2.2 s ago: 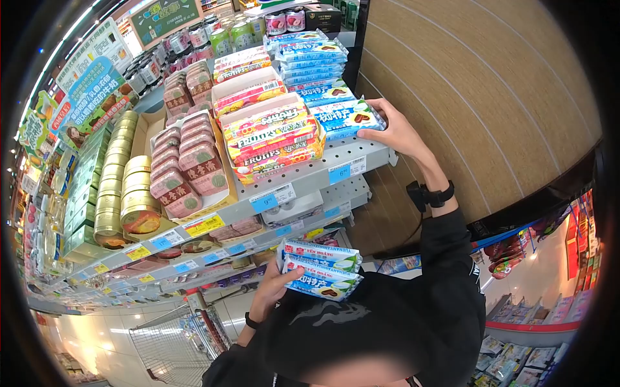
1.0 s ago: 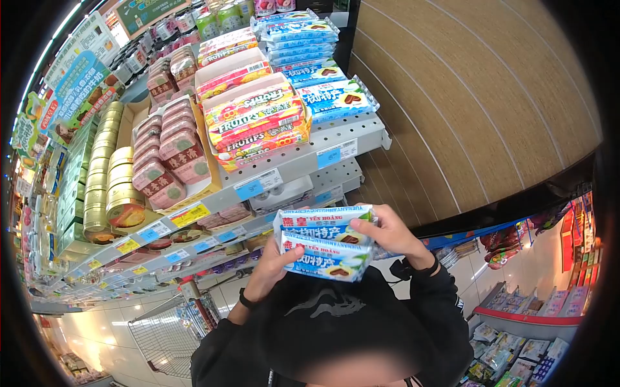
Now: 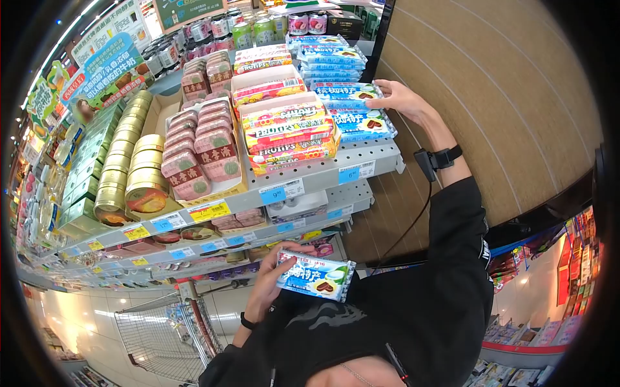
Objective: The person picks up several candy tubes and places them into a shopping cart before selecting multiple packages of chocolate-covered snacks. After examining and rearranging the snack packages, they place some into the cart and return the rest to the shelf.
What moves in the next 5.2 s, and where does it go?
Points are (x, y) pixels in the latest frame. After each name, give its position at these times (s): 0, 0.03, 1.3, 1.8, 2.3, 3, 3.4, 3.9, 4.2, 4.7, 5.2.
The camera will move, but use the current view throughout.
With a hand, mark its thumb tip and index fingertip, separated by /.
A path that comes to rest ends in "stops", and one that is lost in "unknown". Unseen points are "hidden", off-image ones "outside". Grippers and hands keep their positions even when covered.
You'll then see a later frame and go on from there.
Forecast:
blue and white snack packet: (315, 276) (315, 276) (378, 207) (371, 115) (363, 115) (366, 122) stops
left hand: (296, 259)/(300, 247) (297, 259)/(300, 246) (322, 230)/(324, 186) (275, 235)/(308, 221) (298, 242)/(321, 241) (322, 245)/(338, 247) (326, 245)/(341, 249) (327, 246)/(341, 247) (330, 245)/(342, 246) (330, 243)/(341, 244) (327, 250)/(338, 249)
right hand: (367, 101)/(371, 83) (366, 102)/(371, 81) (412, 187)/(408, 176) (396, 102)/(387, 114) (376, 138)/(385, 107) (399, 128)/(398, 138) (396, 134)/(397, 139) (404, 139)/(401, 145) (406, 139)/(400, 142) (405, 136)/(399, 143) (380, 99)/(374, 105)

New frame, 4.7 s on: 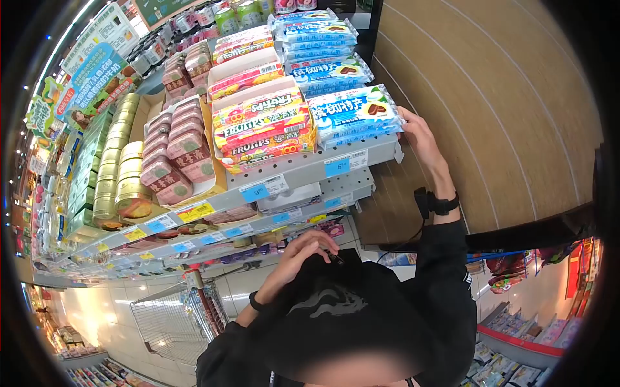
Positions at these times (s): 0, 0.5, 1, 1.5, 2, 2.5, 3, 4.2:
left hand: (317, 242)/(331, 241) (313, 250)/(327, 247) (306, 251)/(320, 248) (311, 252)/(322, 248) (307, 250)/(320, 249) (312, 248)/(323, 245) (309, 248)/(320, 243) (316, 251)/(326, 247)
right hand: (403, 121)/(396, 128) (375, 77)/(369, 84) (374, 67)/(364, 74) (367, 77)/(360, 66) (360, 78)/(362, 80) (367, 79)/(362, 74) (368, 80)/(362, 75) (369, 74)/(369, 80)

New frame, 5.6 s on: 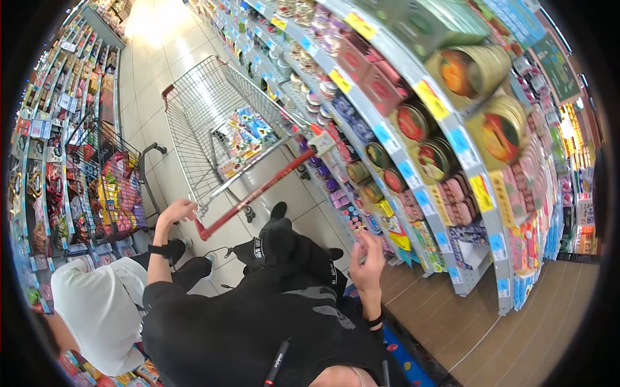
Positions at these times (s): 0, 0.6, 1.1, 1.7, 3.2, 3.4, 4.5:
stack of blue snack packets: (254, 124) (254, 124) (254, 124) (254, 124) (254, 124) (260, 126) (246, 115)
left hand: (196, 206)/(195, 211) (200, 185)/(201, 185) (193, 167)/(194, 165) (225, 118)/(225, 116) (252, 124)/(253, 127) (256, 126)/(258, 129) (248, 113)/(250, 115)
right hand: (356, 245)/(361, 234) (238, 191)/(243, 190) (239, 190)/(247, 193) (245, 176)/(245, 176) (254, 179)/(256, 174) stops

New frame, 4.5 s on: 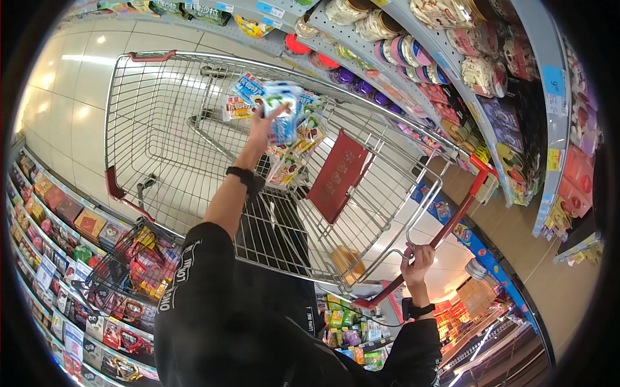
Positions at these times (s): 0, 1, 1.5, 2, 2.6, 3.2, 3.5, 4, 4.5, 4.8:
stack of blue snack packets: (281, 113) (260, 90) (261, 91) (259, 105) (354, 235) (358, 261) (369, 315) (332, 306) (359, 313) (394, 323)
small bunch of blue snack packets: hidden (299, 104) (299, 104) (299, 104) (299, 104) (299, 102) (300, 99) (300, 105) (276, 119) (310, 252)
left hand: (282, 107)/(280, 103) (253, 81)/(252, 83) (257, 84)/(253, 86) (252, 106)/(256, 99) (351, 238)/(359, 222) (297, 111)/(288, 106) (295, 103)/(276, 84) (295, 110)/(282, 97) (269, 129)/(249, 119) (303, 290)/(281, 264)
right hand: (411, 249)/(410, 245) (411, 249)/(409, 245) (411, 249)/(408, 245) (412, 249)/(413, 243) (386, 260)/(406, 235) (379, 267)/(370, 245) (386, 321)/(378, 293) (350, 308)/(349, 286) (373, 320)/(368, 288) (409, 331)/(397, 304)

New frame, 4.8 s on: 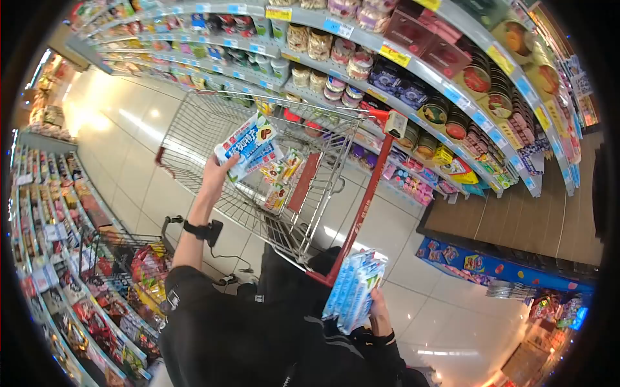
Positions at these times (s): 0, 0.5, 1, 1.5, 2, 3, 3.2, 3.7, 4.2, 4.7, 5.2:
stack of blue snack packets: (355, 289) (424, 294) (472, 265) (466, 225) (481, 233) (492, 200) (495, 193) (486, 187) (491, 186) (495, 189) (502, 192)
small bunch of blue snack packets: (249, 147) (393, 249) (441, 235) (435, 219) hidden hidden hidden hidden hidden hidden hidden
blue and white snack packet: hidden hidden hidden (474, 232) (478, 233) (577, 214) (581, 205) (591, 161) (578, 142) stops
blue and white snack packet: hidden hidden hidden hidden hidden (486, 203) (488, 196) (479, 190) (486, 189) (490, 194) (497, 195)
left hand: (237, 157)/(233, 150) (389, 287)/(387, 252) (450, 242)/(443, 215) (444, 212)/(435, 191) (470, 219)/(467, 212) (494, 181)/(489, 188) (498, 173)/(491, 177) (486, 167)/(481, 174) (492, 168)/(486, 174) (499, 173)/(488, 177) (507, 175)/(496, 180)
right hand: (373, 291)/(358, 271) (448, 295)/(427, 280) (489, 268)/(475, 254) (485, 220)/(470, 209) (497, 232)/(498, 202) (581, 214)/(580, 204) (586, 200)/(583, 190) unknown

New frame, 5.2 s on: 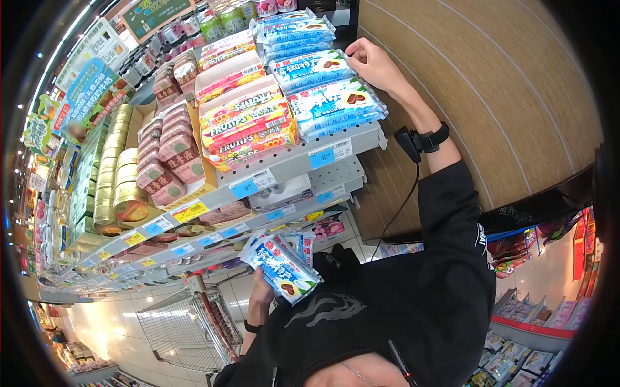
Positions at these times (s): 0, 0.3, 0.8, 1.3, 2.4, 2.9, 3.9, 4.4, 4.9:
stack of blue snack packets: (282, 266) (284, 263) (297, 248) (302, 253) (280, 265) (282, 265) (300, 245) (325, 255) (303, 259)
blue and white snack packet: (284, 270) (286, 267) (303, 253) (318, 256) (334, 93) (334, 99) (336, 94) stops
blue and white snack packet: hidden hidden hidden hidden (275, 263) (278, 265) (299, 243) (332, 240) (360, 40)
left hand: (254, 265)/(276, 253) (257, 259)/(276, 251) (273, 258)/(294, 242) (291, 252)/(300, 239) (272, 266)/(278, 259) (276, 267)/(281, 261) (297, 249)/(298, 238) (316, 252)/(314, 232) (302, 260)/(297, 242)
right hand: (348, 60)/(350, 54) (372, 78)/(376, 72) (323, 276)/(326, 248) (325, 273)/(329, 246) (331, 83)/(324, 73) (345, 117)/(343, 87) (317, 263)/(325, 236) (350, 248)/(355, 232) (400, 30)/(389, 31)

